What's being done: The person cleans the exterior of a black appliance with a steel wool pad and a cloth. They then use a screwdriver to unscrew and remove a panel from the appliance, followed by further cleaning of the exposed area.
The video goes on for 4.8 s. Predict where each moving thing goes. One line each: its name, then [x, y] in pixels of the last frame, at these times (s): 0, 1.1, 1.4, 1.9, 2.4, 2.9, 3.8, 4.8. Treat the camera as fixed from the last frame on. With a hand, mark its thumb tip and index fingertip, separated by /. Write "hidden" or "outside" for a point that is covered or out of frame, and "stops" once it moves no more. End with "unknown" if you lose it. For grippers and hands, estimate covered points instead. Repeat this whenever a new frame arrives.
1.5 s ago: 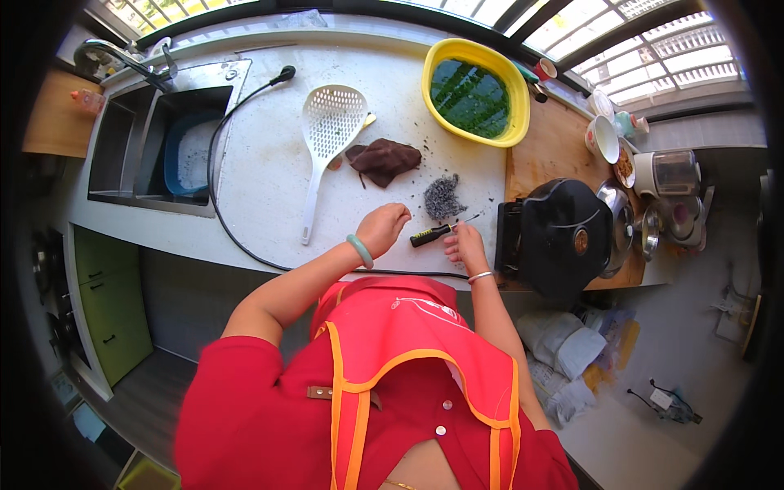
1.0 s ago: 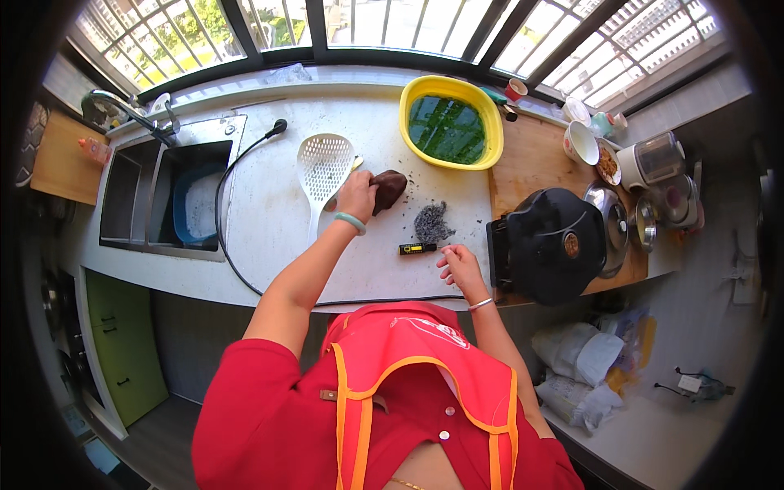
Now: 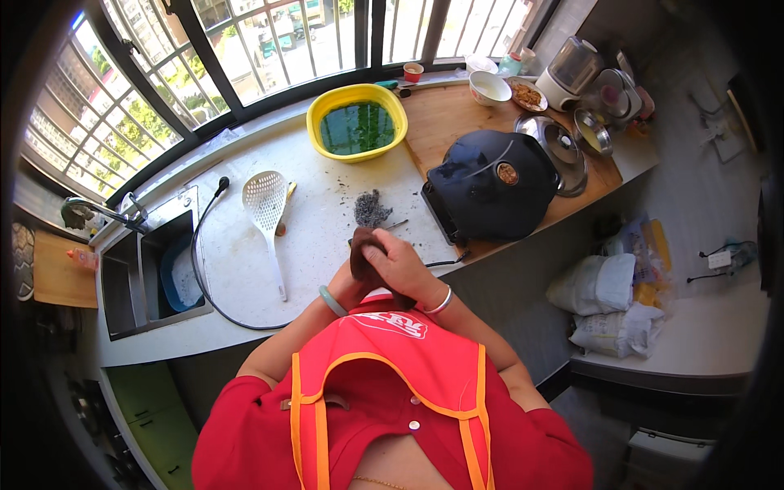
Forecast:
brown cloth: [365, 255] [477, 155] [476, 155] [471, 188] [459, 209] [466, 224] [426, 190] [407, 250]
left hand: [374, 254]/[384, 249] [478, 157]/[472, 149] [483, 173]/[476, 157] [478, 213]/[478, 198] [469, 230]/[463, 215] [472, 240]/[467, 215] [436, 202]/[420, 187] [418, 261]/[405, 244]
right hand: [366, 248]/[365, 245] [491, 174]/[488, 167] [495, 170]/[492, 165] [484, 172]/[482, 169] [469, 219]/[471, 198] [480, 212]/[473, 201] [441, 192]/[435, 179] [424, 246]/[416, 236]

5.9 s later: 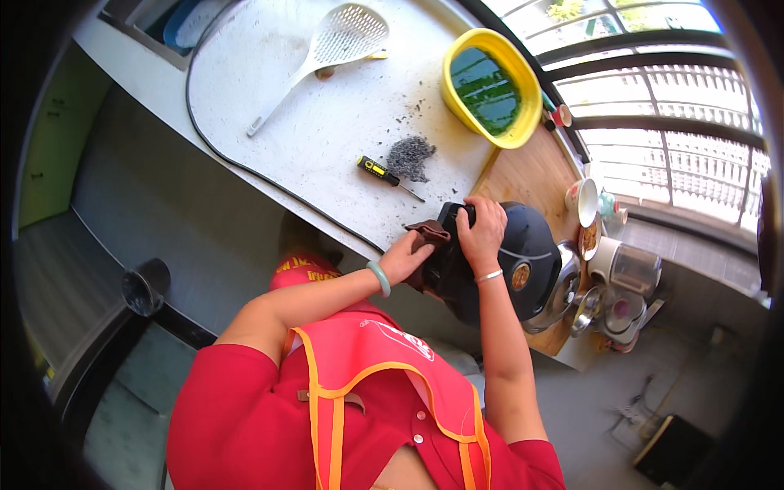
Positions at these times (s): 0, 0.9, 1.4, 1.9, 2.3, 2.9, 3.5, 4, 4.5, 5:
brown cloth: [428, 234] [449, 216] [423, 219] [448, 211] [434, 221] [433, 204] [405, 188] [402, 207] [411, 203] [414, 203]
left hand: [429, 248]/[430, 235] [442, 238]/[453, 224] [418, 233]/[419, 229] [437, 227]/[454, 215] [440, 225]/[454, 218] [431, 228]/[426, 222] [400, 212]/[408, 197] [453, 220]/[460, 213] [446, 223]/[458, 216] [444, 231]/[462, 218]
right hand: [464, 211]/[470, 201] [479, 207]/[477, 200] [481, 208]/[478, 202] [477, 210]/[477, 202] stops

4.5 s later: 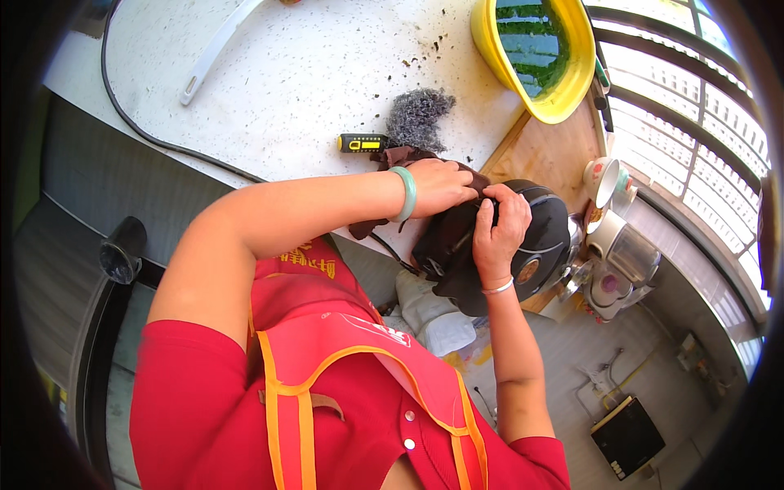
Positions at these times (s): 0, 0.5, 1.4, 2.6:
brown cloth: [410, 171] [415, 171] [415, 170] [399, 183]
left hand: [454, 203]/[469, 195] [450, 211]/[474, 198] [467, 207]/[471, 201] [463, 223]/[476, 213]

